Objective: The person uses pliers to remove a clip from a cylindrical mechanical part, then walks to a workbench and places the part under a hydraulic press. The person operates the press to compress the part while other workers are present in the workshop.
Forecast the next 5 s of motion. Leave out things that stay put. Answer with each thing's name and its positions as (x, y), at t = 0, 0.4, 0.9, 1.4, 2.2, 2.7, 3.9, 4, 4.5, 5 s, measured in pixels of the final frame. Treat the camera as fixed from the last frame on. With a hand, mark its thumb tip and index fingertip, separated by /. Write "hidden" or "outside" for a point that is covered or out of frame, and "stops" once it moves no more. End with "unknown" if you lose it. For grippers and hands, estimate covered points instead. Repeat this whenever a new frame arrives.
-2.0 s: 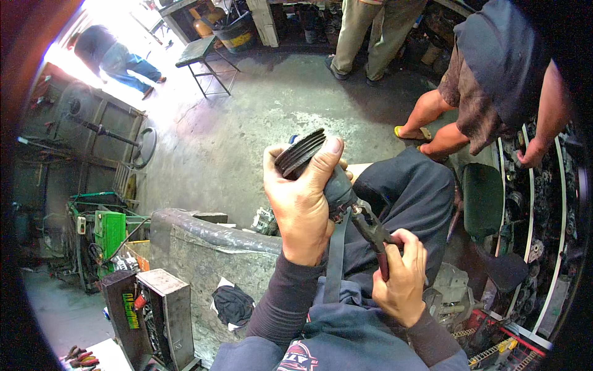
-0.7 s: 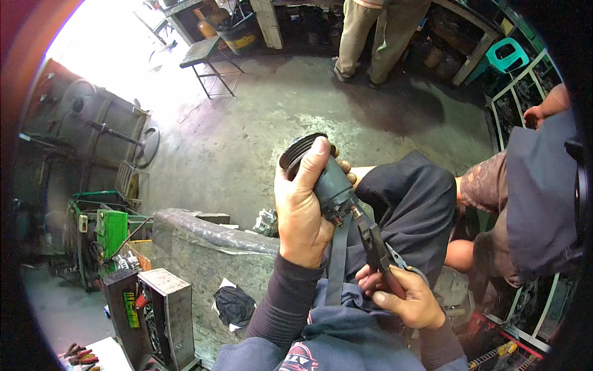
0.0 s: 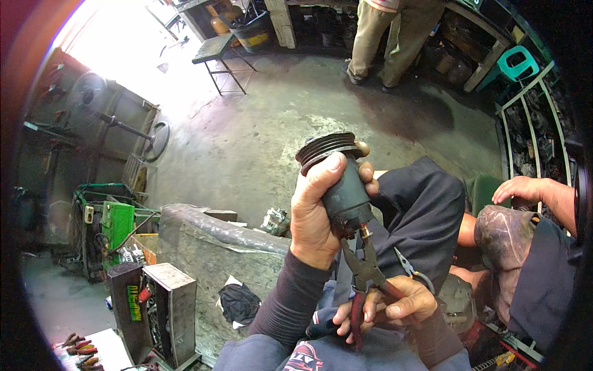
dark cylindrical part with ribbed pulley: (340, 185) (345, 185) (349, 184) (325, 180) (330, 179) (331, 181) (327, 178) (328, 178) (332, 182) (324, 183)
red-handled combination pliers: (364, 278) (371, 275) (373, 269) (363, 238) (362, 268) (357, 274) (360, 269) (359, 271) (357, 273) (366, 242)
left hand: (331, 158)/(356, 145) (341, 161)/(366, 148) (359, 161)/(331, 154) (326, 151)/(298, 156) (306, 151)/(341, 141) (303, 154)/(345, 142) (299, 150)/(338, 138) (299, 150)/(339, 136) (304, 153)/(342, 139) (325, 152)/(301, 158)
right hand: (395, 313)/(368, 321) (399, 306)/(381, 312) (364, 301)/(360, 289) (369, 270)/(378, 255) (387, 305)/(364, 313) (378, 309)/(374, 313) (383, 306)/(361, 315) (384, 307)/(361, 317) (378, 309)/(363, 315) (368, 274)/(376, 253)

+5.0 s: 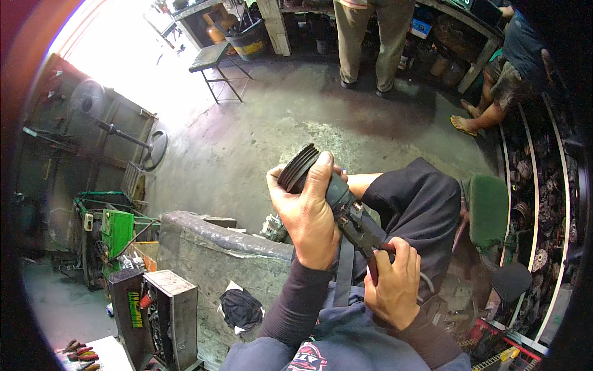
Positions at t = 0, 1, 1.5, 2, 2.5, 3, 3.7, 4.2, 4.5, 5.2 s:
dark cylindrical part with ribbed pulley: (324, 184) (324, 181) (327, 185) (324, 182) (323, 182) (314, 189) (255, 281) hidden hidden hidden
red-handled combination pliers: (366, 241) (358, 274) (369, 243) (358, 274) (359, 272) (360, 250) (397, 270) hidden hidden hidden
left hand: (325, 154)/(301, 160) (290, 158)/(339, 142) (329, 157)/(310, 157) (305, 154)/(338, 147) (296, 156)/(338, 142) (312, 160)/(309, 154) (267, 278)/(243, 268) (265, 286)/(253, 272) (278, 245)/(266, 235) (221, 97)/(238, 97)
right hand: (368, 273)/(376, 252) (391, 304)/(368, 322) (367, 277)/(376, 261) (382, 312)/(361, 321) (379, 308)/(366, 317) (362, 281)/(371, 265) (398, 292)/(404, 284) (399, 254)/(402, 257) (380, 190)/(379, 193) (217, 87)/(224, 87)

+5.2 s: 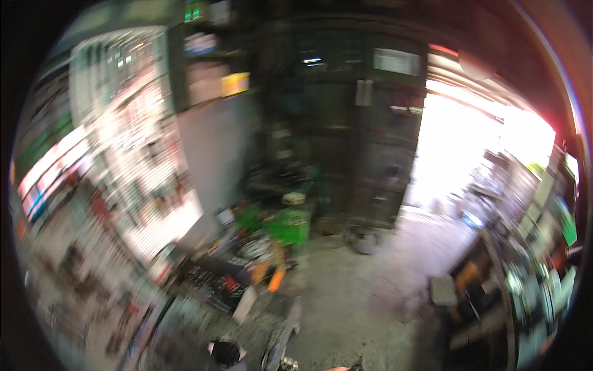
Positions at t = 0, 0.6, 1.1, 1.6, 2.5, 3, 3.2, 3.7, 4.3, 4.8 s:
red-handled combination pliers: hidden (381, 287) (306, 242) (180, 185) (174, 196) (174, 196) (174, 196) (174, 196) hidden hidden
small needle-nose pliers: hidden (294, 332) (275, 339) (255, 306) (219, 226) (178, 184) (179, 188) (178, 187) hidden hidden
left hand: outside (302, 333)/(297, 338) (284, 335)/(280, 347) (285, 353)/(281, 355) (222, 217)/(214, 222) (240, 248)/(232, 257) (264, 277)/(262, 287) (270, 284)/(270, 295) (312, 292)/(312, 306) (426, 290)/(427, 291)
right hand: outside (377, 288)/(378, 286) (302, 246)/(304, 237) (178, 183)/(182, 179) (227, 221)/(216, 220) (182, 180)/(180, 180) (185, 186)/(183, 184) (186, 184)/(181, 181) (316, 268)/(314, 278) (390, 298)/(391, 308)

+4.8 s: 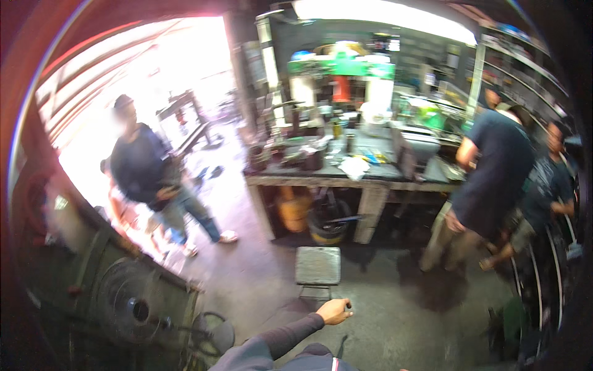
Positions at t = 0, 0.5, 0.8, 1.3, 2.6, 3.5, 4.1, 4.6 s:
left hand: (352, 314)/(348, 307) (329, 320)/(322, 318) (332, 293)/(325, 294) (344, 273)/(338, 275) (399, 167)/(397, 166) (379, 212)/(376, 212) (335, 234)/(334, 237) (341, 224)/(342, 226)
right hand: outside/(401, 370) (416, 307)/(417, 300) (429, 270)/(429, 265) (414, 253)/(413, 249) (413, 185)/(411, 185) (416, 260)/(415, 265) (406, 254)/(408, 258) (404, 270)/(404, 275)

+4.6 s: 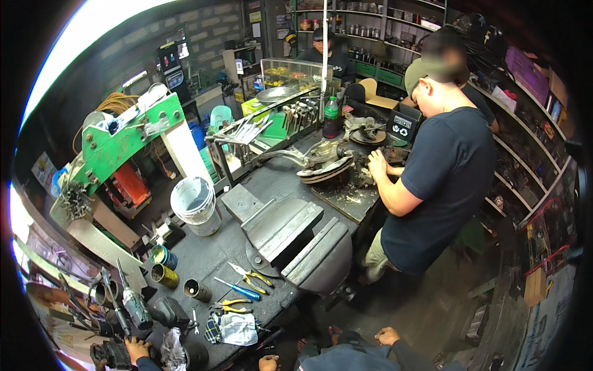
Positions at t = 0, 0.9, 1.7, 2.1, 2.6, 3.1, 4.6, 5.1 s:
left hand: (276, 356)/(279, 355) (277, 368)/(279, 364) (279, 361)/(283, 359) (288, 351)/(287, 352) (377, 343)/(371, 339) outside/(481, 369) (524, 251)/(526, 246) (517, 232)/(518, 228)
right hand: (374, 337)/(377, 337) (364, 335)/(368, 334) (371, 340)/(374, 339) (391, 354)/(392, 356) outside outside (490, 252)/(488, 254) (485, 232)/(485, 234)

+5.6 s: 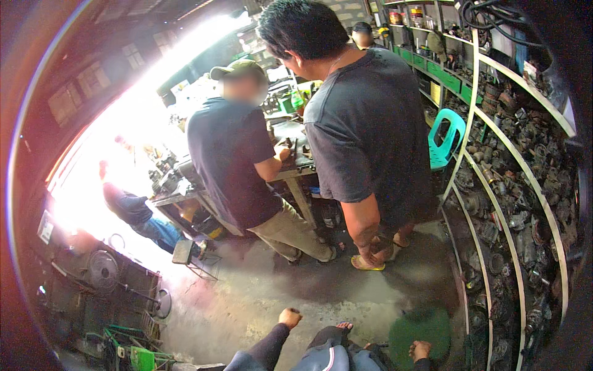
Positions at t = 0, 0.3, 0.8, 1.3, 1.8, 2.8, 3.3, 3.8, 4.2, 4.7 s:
left hand: (313, 315)/(311, 314) (302, 353)/(303, 355) (300, 356)/(300, 355) outside outside outside outside outside outside outside
right hand: (422, 343)/(422, 344) (396, 354)/(396, 357) (396, 335)/(397, 341) (348, 353)/(350, 353) (343, 352)/(346, 354) (285, 329)/(289, 330) (292, 334)/(296, 334) (284, 342)/(288, 341) (266, 344)/(270, 342) (256, 344)/(259, 343)

